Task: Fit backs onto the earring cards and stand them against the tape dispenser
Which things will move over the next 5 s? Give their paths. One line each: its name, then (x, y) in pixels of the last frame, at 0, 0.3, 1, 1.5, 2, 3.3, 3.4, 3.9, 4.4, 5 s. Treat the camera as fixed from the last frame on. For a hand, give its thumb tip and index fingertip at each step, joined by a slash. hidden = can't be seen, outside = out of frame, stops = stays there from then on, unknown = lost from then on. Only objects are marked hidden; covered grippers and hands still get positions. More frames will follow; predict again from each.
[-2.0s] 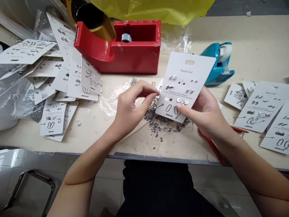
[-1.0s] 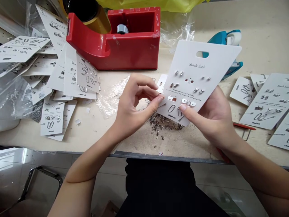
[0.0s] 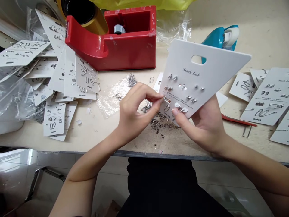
white Stack Lab earring card: (194, 81) (192, 84) (198, 82) (201, 83) (203, 84) (158, 139) (168, 145) (186, 142) (187, 141) (181, 143)
left hand: (162, 99)/(163, 100) (162, 101)/(163, 102) (160, 100)/(160, 106) (164, 102)/(160, 107) (162, 102)/(166, 109) (166, 107)/(167, 104) (166, 109)/(170, 109) (173, 120)/(175, 115) (181, 131)/(182, 119) (173, 152)/(183, 125)
right hand: (172, 112)/(176, 86) (170, 116)/(172, 92) (169, 121)/(170, 95) (168, 122)/(171, 100) (168, 122)/(167, 106) (176, 145)/(164, 107) unknown

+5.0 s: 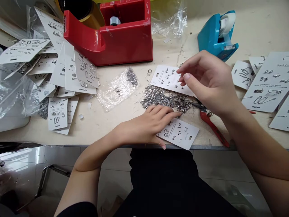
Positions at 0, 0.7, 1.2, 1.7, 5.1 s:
white Stack Lab earring card: (179, 133) (175, 56) (212, 51) (201, 66) (201, 83)
left hand: (172, 141)/(181, 115) (176, 106)/(164, 70) (172, 98)/(169, 82) (165, 91)/(165, 88) (173, 102)/(167, 92)
right hand: (178, 77)/(179, 76) (170, 111)/(162, 69) (193, 86)/(187, 49) (211, 87)/(173, 66) unknown

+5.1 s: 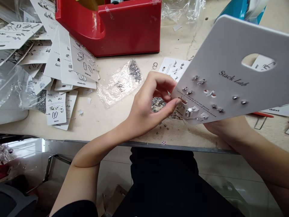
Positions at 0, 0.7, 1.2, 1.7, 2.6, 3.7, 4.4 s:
white Stack Lab earring card: (224, 81) (224, 104) (229, 82) (215, 119) (191, 171) (206, 166) (201, 167)
left hand: (183, 102)/(177, 91) (184, 105)/(182, 99) (182, 104)/(178, 101) (183, 109)/(171, 106) (186, 122)/(173, 125) (190, 132)/(176, 127) (190, 132)/(169, 127)

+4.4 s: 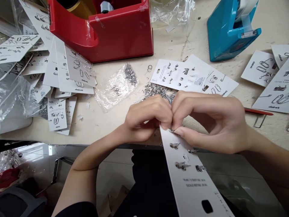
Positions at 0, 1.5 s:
white Stack Lab earring card: (191, 172) (193, 166)
left hand: (181, 137)/(161, 131) (172, 114)/(165, 120)
right hand: (175, 130)/(181, 138) (176, 117)/(177, 125)

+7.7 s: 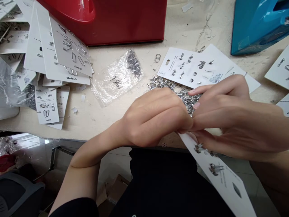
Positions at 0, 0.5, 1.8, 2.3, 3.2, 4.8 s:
white Stack Lab earring card: (218, 169) (219, 167) (209, 153) (206, 153) (218, 159) (200, 149)
right hand: (185, 124)/(183, 136) (188, 125)/(192, 131) (188, 126)/(191, 130) (187, 127)/(193, 133) (191, 124)/(194, 131) (183, 133)/(191, 129)

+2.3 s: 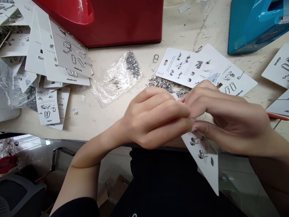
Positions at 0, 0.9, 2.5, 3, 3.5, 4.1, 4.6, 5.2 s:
white Stack Lab earring card: (202, 151) (214, 156) (197, 147) (198, 145) (215, 99) (200, 93) (199, 96) (201, 99)
left hand: (190, 118)/(182, 127) (188, 116)/(183, 125) (179, 115)/(178, 129) (181, 112)/(175, 125) (177, 91)/(176, 94) (169, 84)/(172, 81) (167, 86)/(166, 87) (161, 94)/(169, 98)
right hand: (184, 126)/(190, 131) (188, 123)/(191, 130) (180, 131)/(188, 128) (180, 126)/(187, 125) unknown

